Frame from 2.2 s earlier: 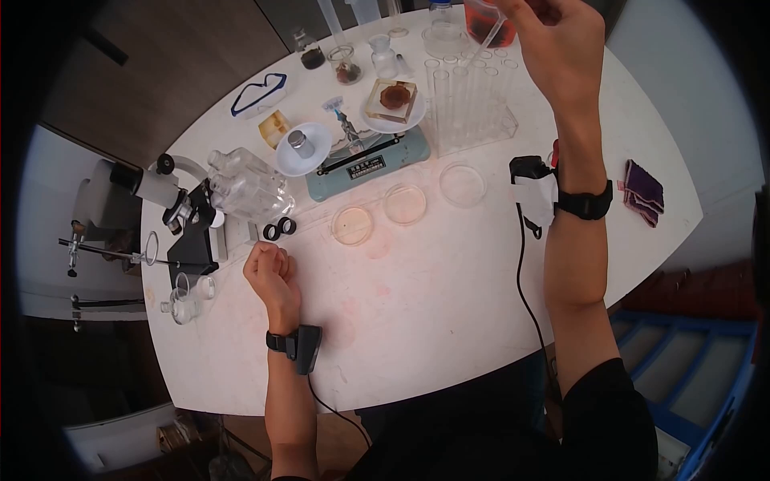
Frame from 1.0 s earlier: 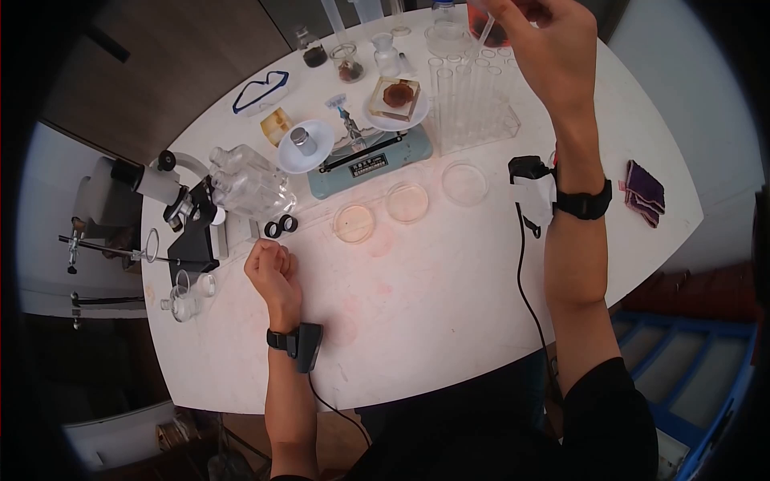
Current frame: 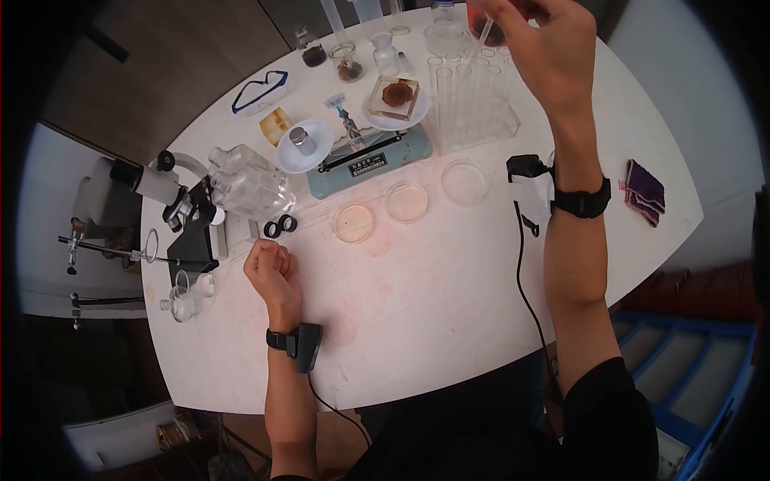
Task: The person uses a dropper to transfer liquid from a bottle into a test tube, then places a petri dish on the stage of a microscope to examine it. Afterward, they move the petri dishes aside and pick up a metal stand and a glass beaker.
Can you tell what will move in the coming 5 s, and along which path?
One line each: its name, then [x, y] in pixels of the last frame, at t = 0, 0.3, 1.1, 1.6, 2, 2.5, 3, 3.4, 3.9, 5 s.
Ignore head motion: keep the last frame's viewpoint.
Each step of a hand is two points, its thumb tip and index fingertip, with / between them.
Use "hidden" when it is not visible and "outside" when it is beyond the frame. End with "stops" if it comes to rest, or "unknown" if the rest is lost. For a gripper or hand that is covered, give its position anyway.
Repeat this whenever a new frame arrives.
clear plastic dropper: [484, 36] [486, 35] [488, 36] [491, 35] [489, 35] [487, 33] [514, 26] [579, 63] [586, 106] [569, 158]
right hand: outside outside outside outside outside outside outside outside/[595, 11] [599, 68]/[607, 69] [575, 109]/[579, 100]

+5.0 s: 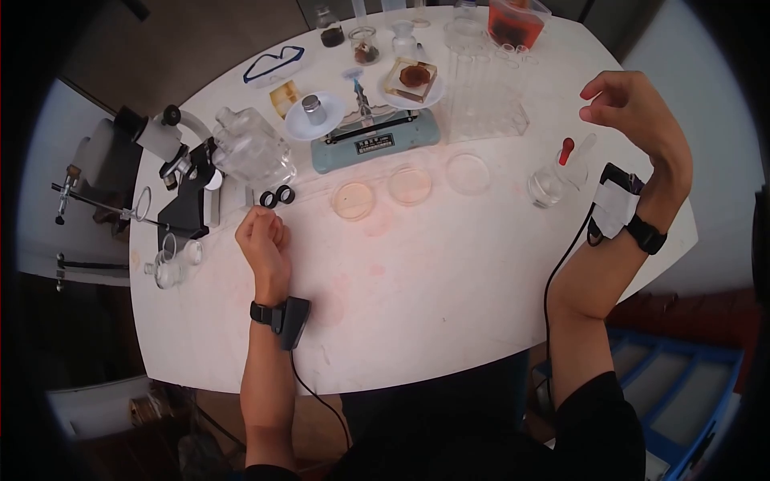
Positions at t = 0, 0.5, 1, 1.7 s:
glass test tube: [473, 94] [473, 94] [473, 94] [527, 71]
right hand: [590, 112]/[594, 105] [482, 65]/[492, 47] [481, 69]/[492, 55] [555, 8]/[561, 12]

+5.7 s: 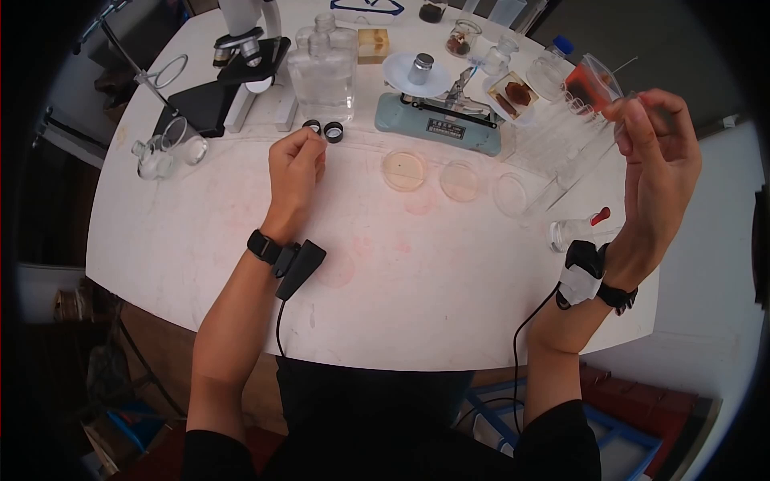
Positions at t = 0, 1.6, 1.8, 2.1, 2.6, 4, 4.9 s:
glass test tube: [577, 165] [562, 162] [563, 148] [568, 149] [563, 159] stops
right hand: [631, 104]/[633, 95] [626, 103]/[626, 114] [622, 105]/[623, 116] [628, 106]/[629, 117] [627, 106]/[628, 116] [630, 105]/[631, 116] [622, 105]/[624, 118]

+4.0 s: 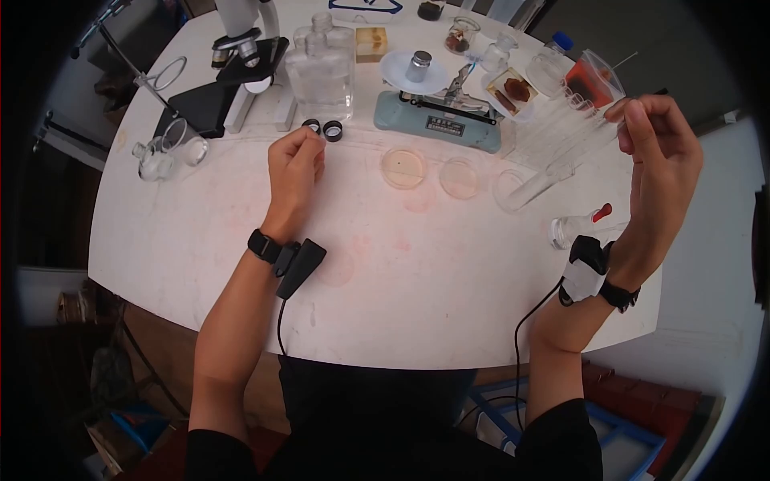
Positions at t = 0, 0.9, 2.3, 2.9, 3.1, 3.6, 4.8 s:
glass test tube: [563, 162] [561, 159] [434, 150] [419, 160] [426, 176] [523, 203] [521, 236]
right hand: [629, 98]/[630, 110] [620, 99]/[623, 111] [480, 92]/[488, 94] [425, 132]/[436, 108] [451, 146]/[459, 133] [557, 164]/[557, 168] [525, 194]/[535, 203]

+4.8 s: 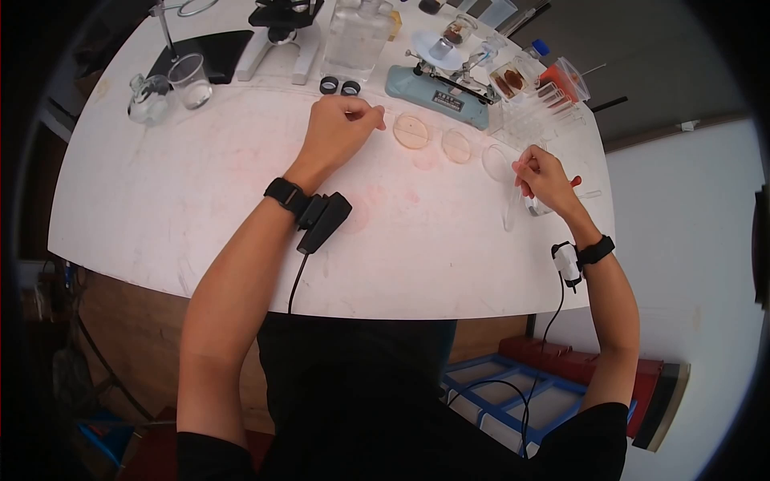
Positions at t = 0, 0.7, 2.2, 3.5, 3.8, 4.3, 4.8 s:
right hand: [515, 163]/[523, 171] [509, 178]/[519, 184] [511, 183]/[521, 187] stops

